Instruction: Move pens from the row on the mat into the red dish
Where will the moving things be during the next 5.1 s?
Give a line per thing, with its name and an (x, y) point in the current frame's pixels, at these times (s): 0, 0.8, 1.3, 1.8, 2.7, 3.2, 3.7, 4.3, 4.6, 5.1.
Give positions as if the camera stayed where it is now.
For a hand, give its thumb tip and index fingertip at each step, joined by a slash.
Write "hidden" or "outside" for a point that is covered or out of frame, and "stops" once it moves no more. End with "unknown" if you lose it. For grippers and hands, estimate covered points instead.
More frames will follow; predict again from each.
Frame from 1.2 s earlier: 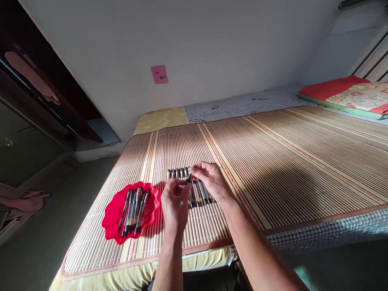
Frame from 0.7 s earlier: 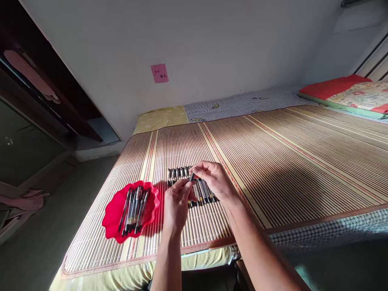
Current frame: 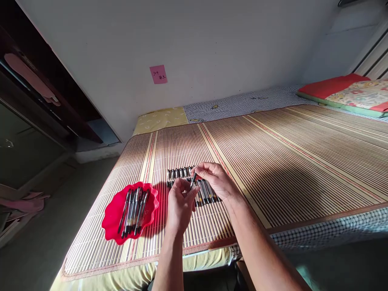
black and clear gel pen: (192, 183) (194, 183) (198, 184) (198, 180) (196, 180) (226, 180) (223, 186) stops
left hand: (201, 184)/(191, 189) (200, 182)/(193, 191) (198, 184)/(202, 196) (194, 182)/(192, 187) (196, 179)/(202, 189) (188, 179)/(190, 180) (192, 180)/(193, 183) (194, 181)/(195, 184) stops
right hand: (193, 168)/(192, 174) (195, 167)/(193, 173) (203, 164)/(200, 162) (203, 160)/(202, 157) (187, 173)/(193, 173) (219, 170)/(221, 172) (216, 172)/(219, 177) (220, 181)/(217, 178) (221, 180)/(216, 177) (222, 178)/(219, 181)

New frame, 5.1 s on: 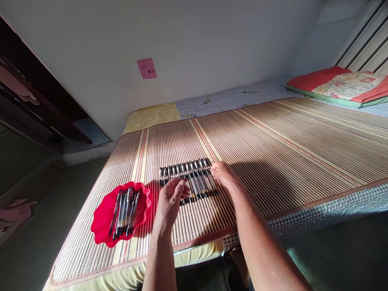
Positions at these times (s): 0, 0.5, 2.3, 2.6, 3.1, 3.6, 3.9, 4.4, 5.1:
black and clear gel pen: (128, 209) (128, 209) (134, 195) (174, 185) (185, 197) (173, 193) stops
clear and black pen cap: (130, 193) (130, 193) (136, 183) (177, 172) (205, 157) (214, 157) (210, 160) stops
left hand: (186, 179)/(188, 182) (187, 181)/(186, 194) (143, 195)/(137, 203) (178, 188)/(172, 193) (190, 186)/(188, 194) (176, 181)/(177, 185) stops
right hand: (214, 174)/(211, 176) (216, 163)/(216, 170) (199, 160)/(200, 165) (178, 170)/(181, 173) (206, 149)/(206, 156) (211, 156)/(211, 157) (209, 159)/(208, 160) (216, 168)/(206, 160) (213, 169)/(206, 159)

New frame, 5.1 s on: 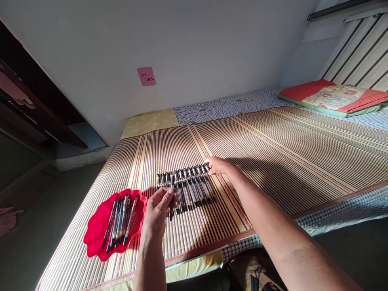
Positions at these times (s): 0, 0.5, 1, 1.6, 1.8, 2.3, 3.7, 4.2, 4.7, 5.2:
black and clear gel pen: (171, 200) (172, 200) (174, 198) (175, 190) (179, 198) (183, 191) (179, 191) (181, 189) (183, 186) (207, 183)
left hand: (175, 188)/(176, 194) (176, 188)/(177, 193) (179, 188)/(176, 193) (181, 188)/(177, 193) (183, 187)/(185, 196) (188, 189)/(183, 196) (182, 188)/(184, 196) (183, 188)/(180, 198) (183, 183)/(186, 199) (182, 184)/(185, 194)
right hand: (211, 175)/(204, 165) (209, 176)/(203, 164) (198, 167)/(195, 163) (175, 174)/(179, 178) (180, 173)/(181, 180) (183, 176)/(182, 180) (213, 157)/(212, 158) (191, 167)/(187, 167) (186, 166)/(189, 169) (201, 170)/(203, 172)

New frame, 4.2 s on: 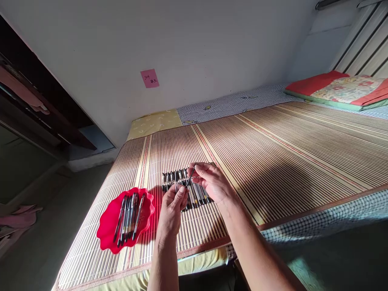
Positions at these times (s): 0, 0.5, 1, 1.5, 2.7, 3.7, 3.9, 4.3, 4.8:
black and clear gel pen: (185, 188) (187, 184) (211, 181) (221, 185) stops
right hand: (194, 165)/(190, 166) (189, 165)/(192, 168) (204, 168)/(207, 171) (214, 172)/(215, 177) (218, 181)/(218, 183) (225, 180)/(221, 183) (223, 181)/(221, 184) (222, 182)/(219, 182) (224, 182)/(219, 181)

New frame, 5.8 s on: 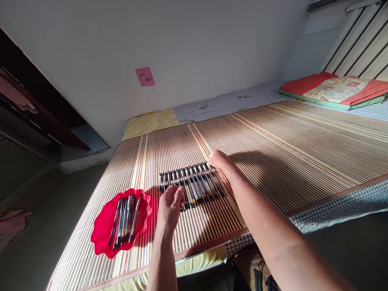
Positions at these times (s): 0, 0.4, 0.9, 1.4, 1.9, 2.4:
right hand: (211, 164)/(211, 162) (212, 166)/(210, 163) (208, 163)/(208, 161) (207, 168)/(203, 163) stops

